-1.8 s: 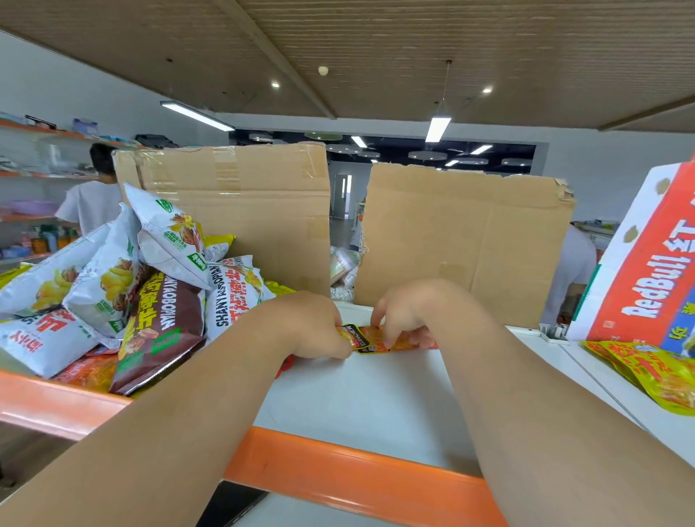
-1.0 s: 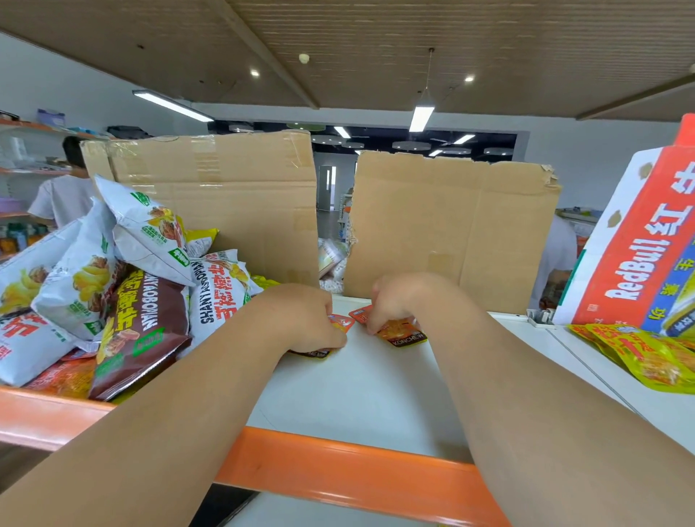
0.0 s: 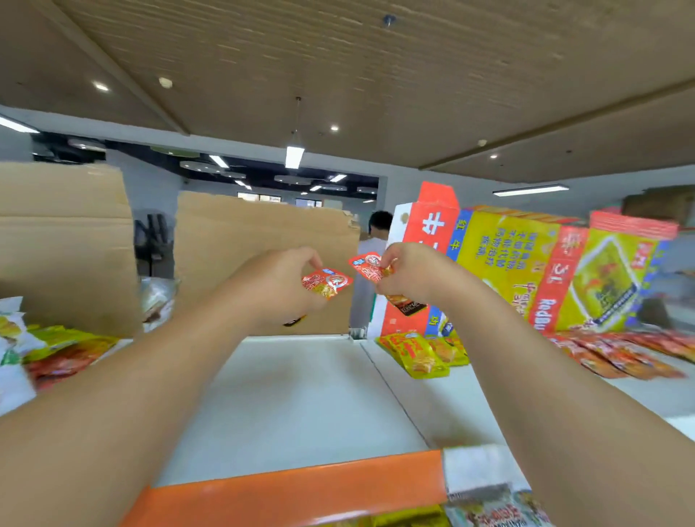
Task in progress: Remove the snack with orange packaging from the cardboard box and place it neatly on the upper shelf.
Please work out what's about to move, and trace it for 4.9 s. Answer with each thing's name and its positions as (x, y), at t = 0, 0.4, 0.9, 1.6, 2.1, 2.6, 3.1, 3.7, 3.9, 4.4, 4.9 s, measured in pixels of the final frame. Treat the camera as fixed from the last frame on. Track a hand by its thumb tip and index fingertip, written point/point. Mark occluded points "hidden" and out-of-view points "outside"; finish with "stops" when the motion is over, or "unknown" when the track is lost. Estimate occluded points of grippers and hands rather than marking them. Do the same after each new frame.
orange and yellow snack packet with black edge: (323, 287) (479, 291) (666, 321) outside outside outside outside outside outside (682, 347) (678, 347)
orange and yellow snack packet with black edge: (382, 278) (532, 286) outside outside outside outside outside outside stops
left hand: (325, 299)/(322, 271) (483, 305)/(479, 275) (669, 336)/(659, 305) outside outside outside outside outside outside (671, 325)/(666, 313) (675, 325)/(668, 312)
right hand: (377, 286)/(379, 268) (526, 300)/(526, 283) outside outside outside outside outside outside outside (686, 352)/outside (676, 354)/(693, 354)

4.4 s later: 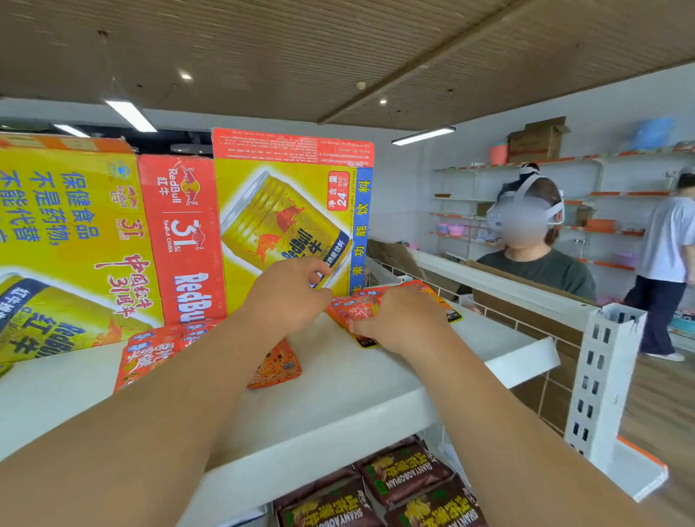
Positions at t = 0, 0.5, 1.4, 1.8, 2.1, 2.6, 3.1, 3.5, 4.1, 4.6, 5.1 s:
left hand: (325, 289)/(331, 271) (329, 289)/(333, 270) (332, 297)/(336, 273) (309, 304)/(316, 279) (234, 320)/(242, 287) outside unknown
right hand: (349, 323)/(381, 314) (346, 326)/(375, 321) (351, 333)/(375, 320) (342, 323)/(377, 311) (277, 302)/(317, 296) outside unknown

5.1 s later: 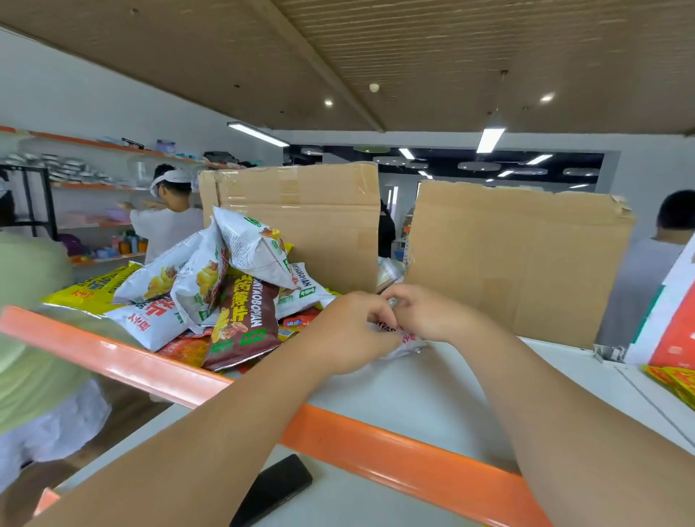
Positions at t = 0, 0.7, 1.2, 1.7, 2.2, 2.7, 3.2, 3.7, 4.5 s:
white yam chip bag: (400, 340) (393, 327) (418, 330) (414, 335) (439, 349) (652, 375) outside hidden outside
red-orange snack packet: hidden hidden (371, 345) (382, 348) (397, 359) (536, 368) outside hidden outside
left hand: (400, 337)/(396, 332) (339, 329)/(341, 323) (347, 321)/(351, 321) (389, 356)/(376, 328) (398, 378)/(371, 366) (547, 400)/(535, 364) outside unknown
right hand: (380, 318)/(375, 312) (389, 337)/(392, 303) (418, 348)/(414, 308) (406, 353)/(400, 319) (447, 366)/(420, 328) (686, 410)/(619, 331) unknown

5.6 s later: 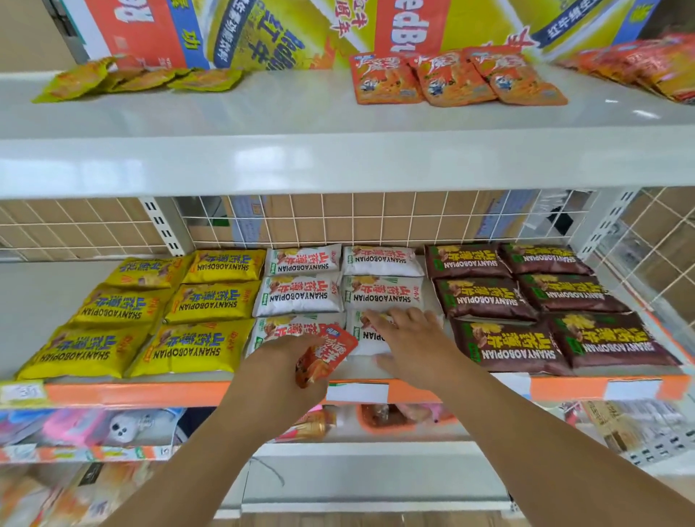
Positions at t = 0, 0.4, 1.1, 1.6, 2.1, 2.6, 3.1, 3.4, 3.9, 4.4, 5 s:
white yam chip bag: (375, 335) (380, 334) (408, 343) (408, 343) (408, 343) hidden hidden hidden hidden hidden hidden
red-orange snack packet: (325, 354) (340, 352) (486, 281) outside outside (400, 6) (417, 26) (417, 39) (416, 45) (414, 52) (379, 79)
left hand: (324, 378)/(325, 337) (341, 375)/(338, 335) (477, 319)/(480, 252) (628, 279)/(669, 137) (303, 95)/outside (394, 49)/(377, 43) (435, 62)/(392, 53) (437, 61)/(390, 58) (422, 64)/(392, 60) (419, 67)/(394, 57) outside
right hand: (373, 353)/(370, 307) (375, 350)/(372, 307) (515, 286)/(500, 245) outside (518, 49)/outside outside outside outside outside outside outside

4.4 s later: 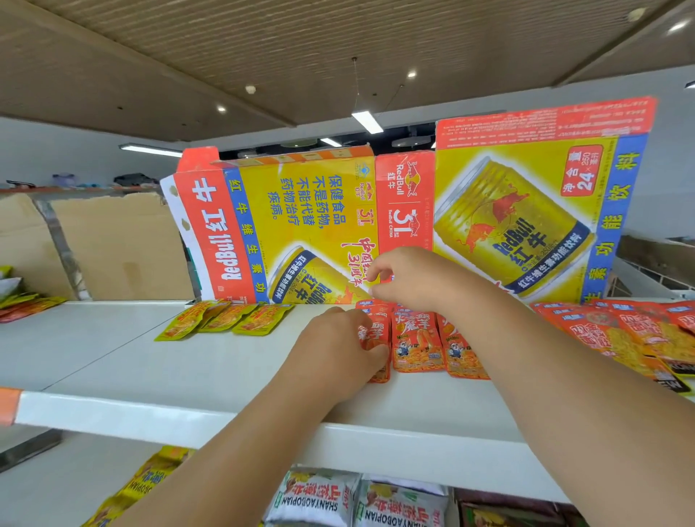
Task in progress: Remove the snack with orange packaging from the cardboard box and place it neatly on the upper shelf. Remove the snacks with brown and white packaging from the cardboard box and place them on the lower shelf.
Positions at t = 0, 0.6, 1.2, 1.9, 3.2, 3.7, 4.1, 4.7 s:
red-orange snack packet: (375, 337) (356, 348) stops
brown yam chip bag: hidden hidden hidden outside outside (32, 317) (32, 321) (28, 327)
white yam chip bag: hidden hidden outside outside outside outside outside (11, 316)
left hand: (385, 339)/(373, 325) (176, 304)/(173, 268) outside outside outside (37, 322)/(63, 307) (36, 325)/(70, 301) (24, 301)/(55, 298)
right hand: (371, 286)/(365, 278) (229, 291)/(228, 272) outside outside (28, 257)/(5, 256) (71, 304)/(93, 294) (38, 316)/(76, 311) (82, 296)/(105, 288)

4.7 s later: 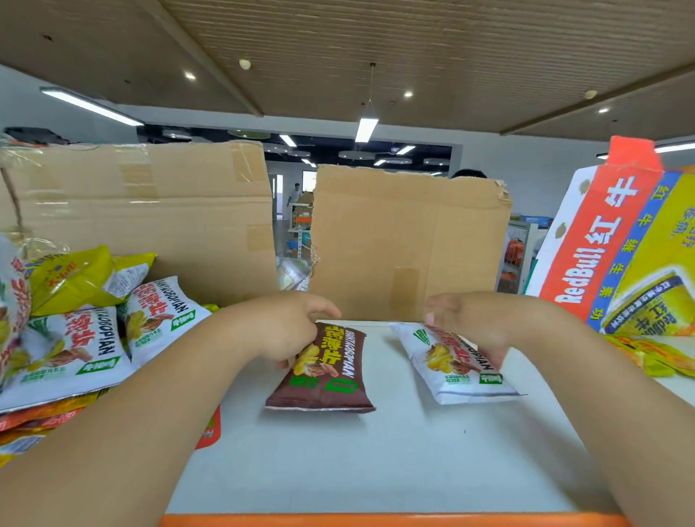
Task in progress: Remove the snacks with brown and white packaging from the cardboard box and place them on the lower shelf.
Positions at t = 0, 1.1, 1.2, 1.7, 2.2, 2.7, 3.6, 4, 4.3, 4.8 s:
brown yam chip bag: (324, 369) (337, 369) (336, 364) (374, 362) outside outside outside outside outside outside
white yam chip bag: (454, 363) (462, 359) (461, 360) (506, 375) outside outside outside (619, 497) (621, 503) (642, 512)
left hand: (305, 325)/(342, 319) (336, 381)/(370, 339) (336, 383)/(368, 337) (372, 385)/(402, 340) outside outside outside outside outside outside
right hand: (428, 322)/(417, 307) (453, 384)/(438, 348) (443, 391)/(412, 336) (504, 385)/(453, 333) outside outside outside/(678, 483) (618, 501)/(581, 463) (613, 523)/(579, 473) (632, 513)/(598, 467)

